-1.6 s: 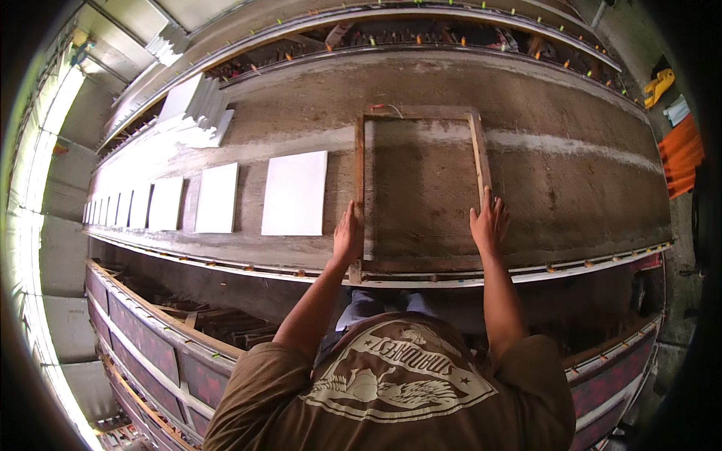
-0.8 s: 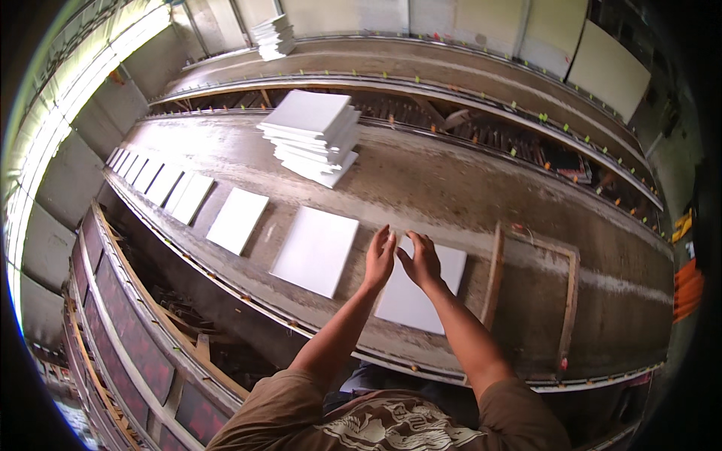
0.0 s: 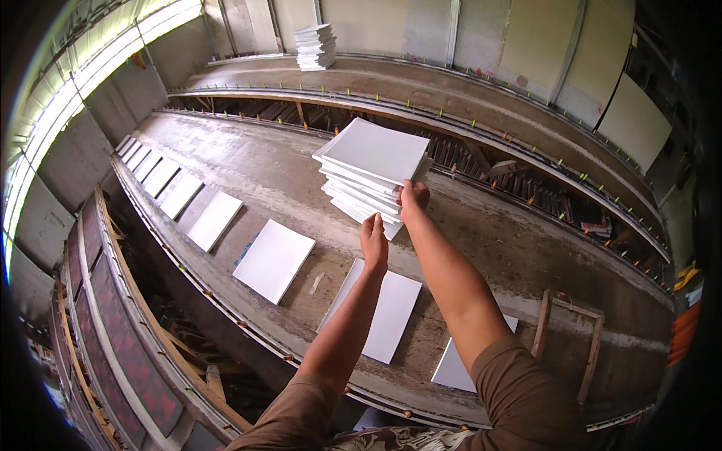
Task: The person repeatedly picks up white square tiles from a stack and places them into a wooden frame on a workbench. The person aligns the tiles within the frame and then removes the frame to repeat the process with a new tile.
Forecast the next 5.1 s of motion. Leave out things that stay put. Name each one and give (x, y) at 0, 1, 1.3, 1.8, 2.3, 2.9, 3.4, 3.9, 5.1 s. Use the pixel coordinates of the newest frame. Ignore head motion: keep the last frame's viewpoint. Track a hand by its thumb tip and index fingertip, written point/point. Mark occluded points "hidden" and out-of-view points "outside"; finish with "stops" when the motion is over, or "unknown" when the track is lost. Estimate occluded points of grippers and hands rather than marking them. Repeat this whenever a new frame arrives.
white square tile: (376, 150) (552, 313) (575, 343) (556, 359) (547, 360) stops
left hand: (378, 214)/(377, 212) (514, 328)/(510, 312) (539, 355)/(534, 349) (526, 375)/(526, 364) (516, 376)/(516, 365) stops
right hand: (405, 179)/(405, 183) (553, 316)/(560, 308) (580, 341)/(587, 331) (558, 355)/(568, 347) (549, 356)/(558, 348) (551, 359)/(559, 351) (548, 359)/(558, 351) (549, 360)/(558, 351) (543, 371)/(555, 355)

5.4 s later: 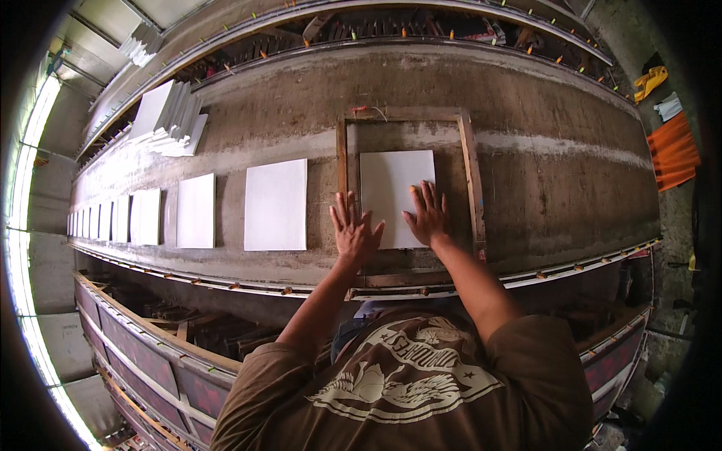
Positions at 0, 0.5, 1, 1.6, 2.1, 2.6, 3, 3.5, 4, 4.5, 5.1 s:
wooden frame: (411, 197) (411, 197) (411, 197) (411, 197) (411, 197) (411, 197) (411, 197) (403, 192) (399, 193) (406, 183) (481, 169)
left hand: (381, 225)/(370, 209) (401, 207)/(392, 185) (402, 211)/(391, 188) (399, 209)/(388, 188) (394, 211)/(386, 190) unknown
right hand: (406, 212)/(416, 187) (406, 201)/(417, 177) (415, 146)/(419, 149) (404, 180)/(408, 189) (399, 140)/(402, 151) (422, 196)/(423, 206) (418, 193)/(421, 197) (459, 208)/(477, 191) (457, 213)/(474, 195) (469, 196)/(484, 177) (533, 187)/(540, 171)

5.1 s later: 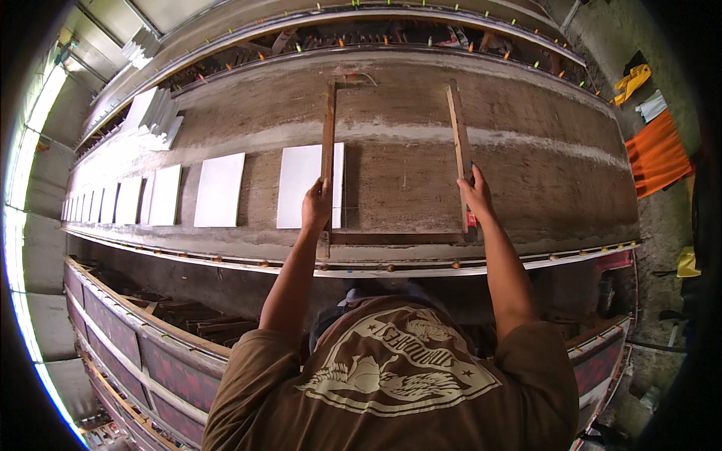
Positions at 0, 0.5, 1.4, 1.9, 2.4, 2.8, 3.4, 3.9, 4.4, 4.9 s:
wooden frame: (397, 160) (427, 176) (433, 186) (437, 187) (438, 188) (440, 187) (437, 180) stops
left hand: (329, 181)/(327, 180) (370, 198)/(363, 196) (370, 212)/(358, 203) (373, 211)/(363, 204) (373, 215)/(361, 206) (377, 214)/(364, 205) (352, 215)/(348, 210) (267, 226)/(269, 223) (224, 213)/(227, 211) (193, 181)/(199, 181)
right hand: (459, 178)/(473, 164) (479, 192)/(490, 178) (481, 198)/(492, 183) (485, 204)/(496, 189) (482, 203)/(493, 189) (484, 203)/(497, 188) (415, 204)/(426, 185) (296, 215)/(297, 194) (230, 208)/(226, 191) (199, 183)/(197, 168)

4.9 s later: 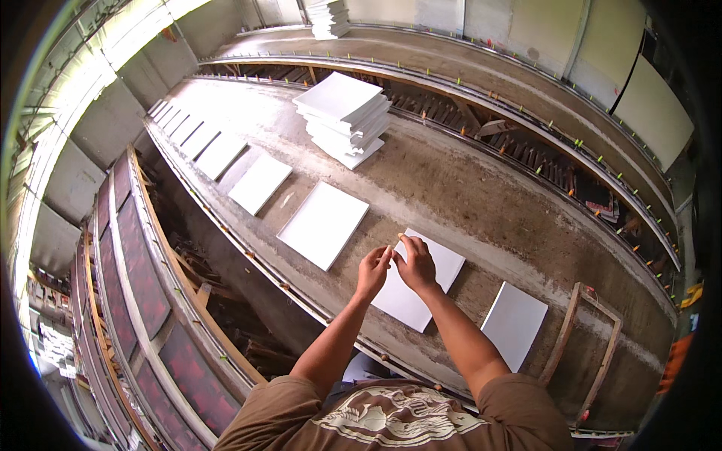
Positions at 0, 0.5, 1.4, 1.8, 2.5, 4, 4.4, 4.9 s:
white square tile: (337, 96) (337, 96) (333, 104) (394, 153) (513, 304) (588, 360) (581, 358) (575, 360)
left hand: (391, 250)/(391, 249) (355, 176)/(358, 174) (308, 126)/(321, 133) (365, 186)/(361, 177) (469, 294)/(472, 290) (552, 364)/(558, 345) (545, 365)/(547, 348) (542, 365)/(543, 351)
right hand: (394, 255)/(402, 236) (360, 180)/(370, 173) (372, 127)/(371, 130) (427, 189)/(431, 194) (532, 310)/(540, 302) (583, 363)/(595, 355) (575, 359)/(586, 351) (565, 363)/(578, 356)

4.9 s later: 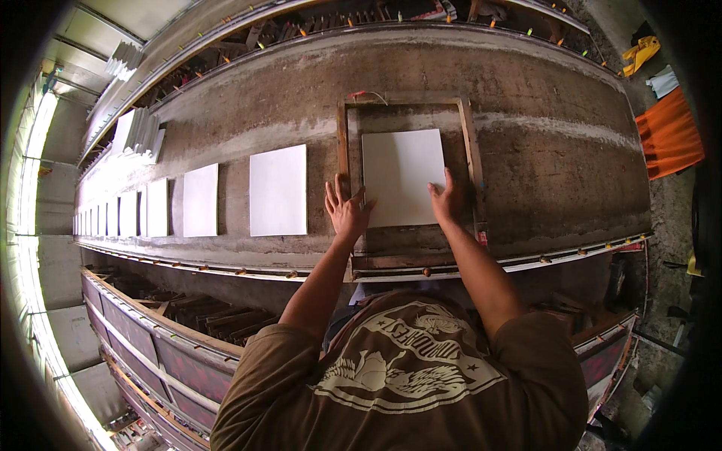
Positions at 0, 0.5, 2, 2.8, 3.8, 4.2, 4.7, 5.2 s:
left hand: (372, 203)/(364, 188) (370, 203)/(363, 190) (390, 193)/(376, 172) (405, 194)/(386, 169) (405, 191)/(381, 169) stops
right hand: (430, 185)/(447, 169) (427, 187)/(445, 170) (425, 183)/(444, 164) (408, 159)/(425, 134) (388, 130)/(388, 138) (404, 149)/(406, 153) (417, 198)/(416, 203) (391, 151)/(395, 161)

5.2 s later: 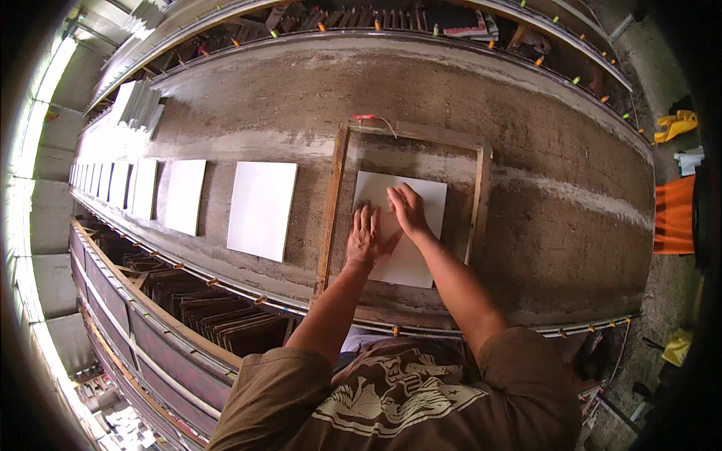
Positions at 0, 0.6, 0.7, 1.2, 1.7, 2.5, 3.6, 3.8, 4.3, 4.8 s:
wooden frame: (404, 216) (404, 216) (404, 216) (406, 219) (405, 219) (411, 212) (506, 232) (506, 235) stops
left hand: (397, 234)/(375, 206) (400, 236)/(378, 211) (401, 236)/(379, 210) (357, 211)/(347, 197) (335, 222)/(324, 217) (333, 210)/(327, 216) (456, 241)/(441, 230) (454, 241)/(439, 231) (455, 244)/(441, 230) (458, 248)/(443, 233)
right hand: (391, 189)/(393, 199) (380, 158)/(383, 172) (403, 166)/(404, 180) (458, 228)/(467, 224) (462, 245)/(488, 230) (476, 240)/(500, 222) (549, 252)/(564, 236) (550, 253)/(565, 237) (550, 258)/(565, 243) (548, 258)/(564, 243)

